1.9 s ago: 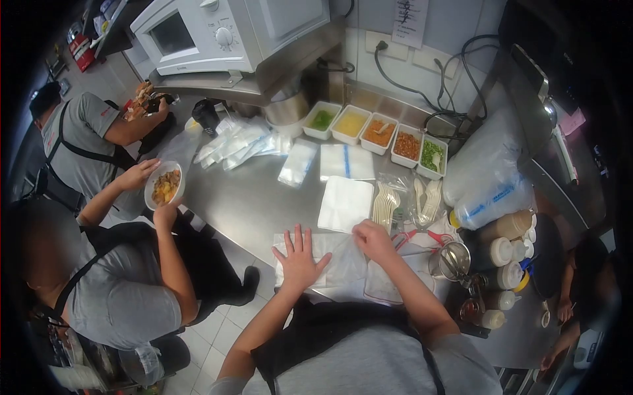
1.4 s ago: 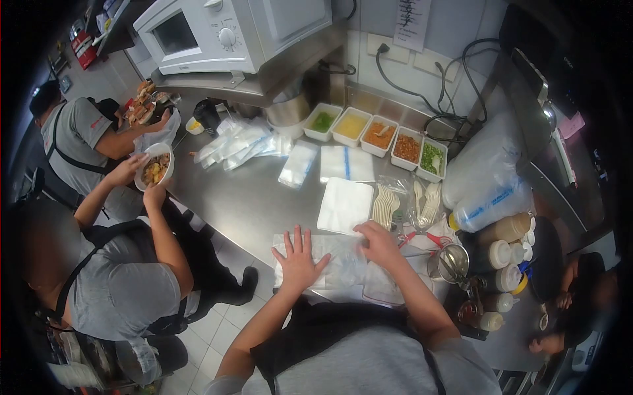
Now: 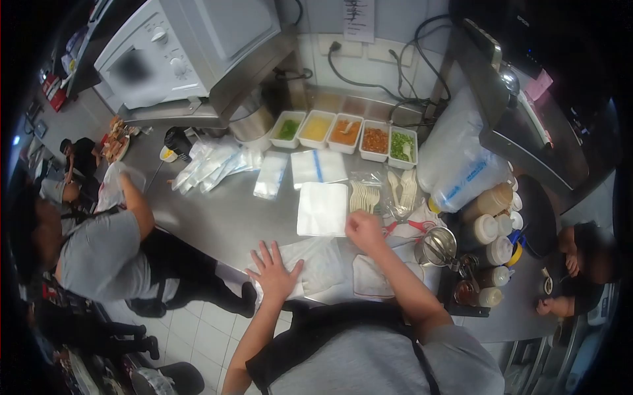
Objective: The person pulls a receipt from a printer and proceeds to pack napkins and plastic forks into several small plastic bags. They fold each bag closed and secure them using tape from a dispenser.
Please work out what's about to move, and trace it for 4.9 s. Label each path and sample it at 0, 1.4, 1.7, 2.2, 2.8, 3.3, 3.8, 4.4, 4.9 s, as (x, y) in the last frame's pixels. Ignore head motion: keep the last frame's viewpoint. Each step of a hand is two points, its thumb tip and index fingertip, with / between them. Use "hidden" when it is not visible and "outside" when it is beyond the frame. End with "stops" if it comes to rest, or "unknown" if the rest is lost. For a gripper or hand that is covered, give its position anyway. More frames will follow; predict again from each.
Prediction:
clear plastic bag with napkin and cutlery: (303, 268) (220, 229) (231, 227) (231, 223) (231, 219) (240, 221) (240, 223) (255, 228) (278, 241)
left hand: (301, 264)/(271, 244) (205, 253)/(201, 253) (210, 256)/(210, 253) (201, 234)/(203, 235) (236, 227)/(229, 207) (231, 230)/(230, 211) (229, 247)/(238, 229) (241, 219)/(245, 203) (268, 239)/(274, 239)
right hand: (344, 229)/(345, 227) (260, 230)/(257, 229) (265, 227)/(265, 227) (259, 201)/(266, 203) (244, 208)/(249, 198) (258, 213)/(258, 193) (253, 188)/(255, 186) (265, 246)/(266, 240) (284, 257)/(283, 251)

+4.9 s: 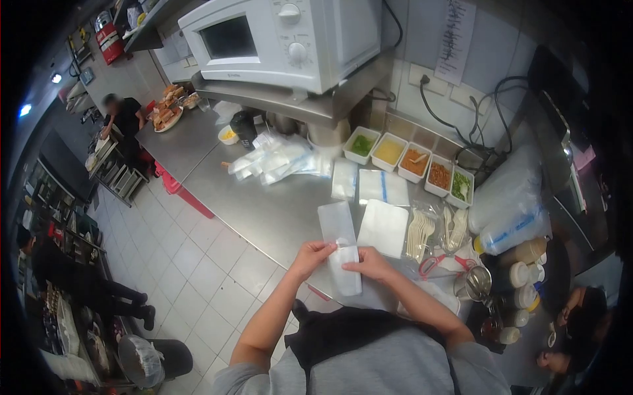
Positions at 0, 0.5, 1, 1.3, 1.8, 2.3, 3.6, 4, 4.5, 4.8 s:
clear plastic bag with napkin and cutlery: (341, 251) (348, 273) (350, 271) (351, 278) (339, 290) (339, 286) (438, 275) (474, 285) (515, 295) (511, 290)
left hand: (334, 247)/(337, 248) (335, 250)/(340, 249) (335, 263)/(343, 257) (343, 277)/(347, 258) (314, 294)/(325, 283) (309, 293)/(314, 271) (433, 297)/(424, 279) (444, 301)/(449, 278) (491, 306)/(489, 282) (500, 315)/(498, 294)
right hand: (344, 267)/(343, 261) (359, 246)/(356, 248) (361, 258)/(355, 252) (362, 266)/(351, 245) (348, 285)/(342, 248) (475, 327)/(481, 316) (517, 324)/(516, 329) (522, 335)/(521, 337) (518, 329)/(530, 288) (503, 299)/(506, 279)

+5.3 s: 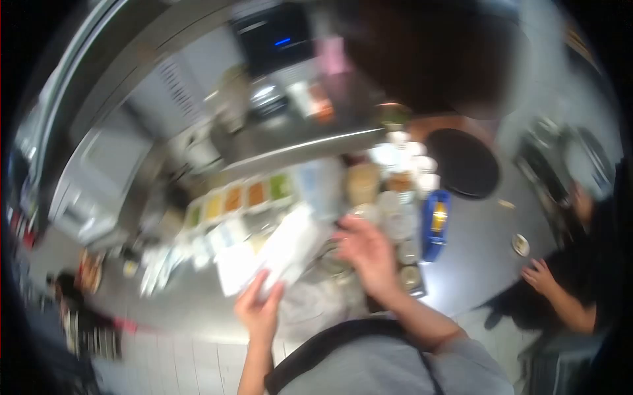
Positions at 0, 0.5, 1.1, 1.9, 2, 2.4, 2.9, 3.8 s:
clear plastic bag with napkin and cutlery: (290, 249) (270, 255) (251, 265) (178, 304) (172, 302) (164, 299) hidden hidden
left hand: (281, 285)/(264, 272) (277, 283)/(258, 268) (262, 300)/(238, 290) (175, 301)/(175, 300) (169, 298)/(169, 297) (161, 297)/(160, 295) (141, 265)/(137, 263) (190, 302)/(179, 289)
right hand: (344, 248)/(349, 223) (304, 273)/(301, 236) (270, 279)/(271, 259) (180, 295)/(181, 292) (174, 293)/(174, 291) (166, 292)/(165, 290) (209, 284)/(212, 283) (237, 302)/(239, 295)

